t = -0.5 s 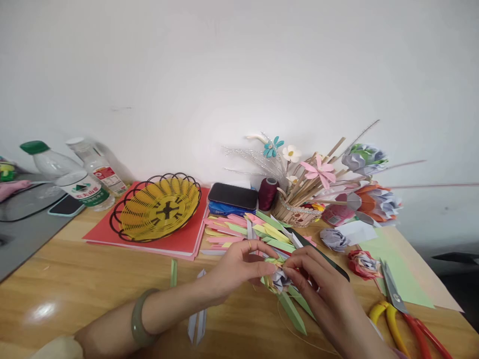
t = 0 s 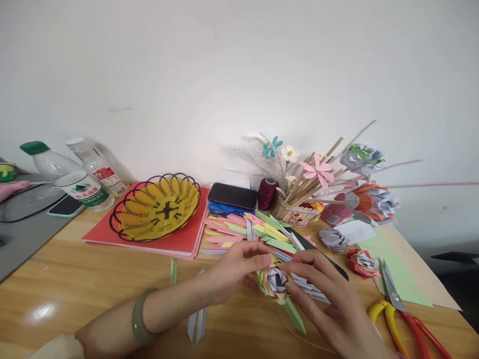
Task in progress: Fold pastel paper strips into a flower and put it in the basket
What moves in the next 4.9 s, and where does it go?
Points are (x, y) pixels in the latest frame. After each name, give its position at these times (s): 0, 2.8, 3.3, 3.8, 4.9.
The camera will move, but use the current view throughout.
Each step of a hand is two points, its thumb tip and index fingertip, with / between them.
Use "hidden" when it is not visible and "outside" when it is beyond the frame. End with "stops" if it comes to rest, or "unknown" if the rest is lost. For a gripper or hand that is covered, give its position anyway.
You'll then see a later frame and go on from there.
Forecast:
pastel yellow-green paper flower: (274, 280) (176, 192) (185, 196) (222, 231) (248, 262)
red paper flower: (362, 262) (362, 262) (360, 274) (356, 291) (289, 279)
left hand: (275, 258)/(275, 257) (171, 193)/(182, 192) (181, 203)/(189, 189) (228, 250)/(230, 218) (247, 295)/(259, 245)

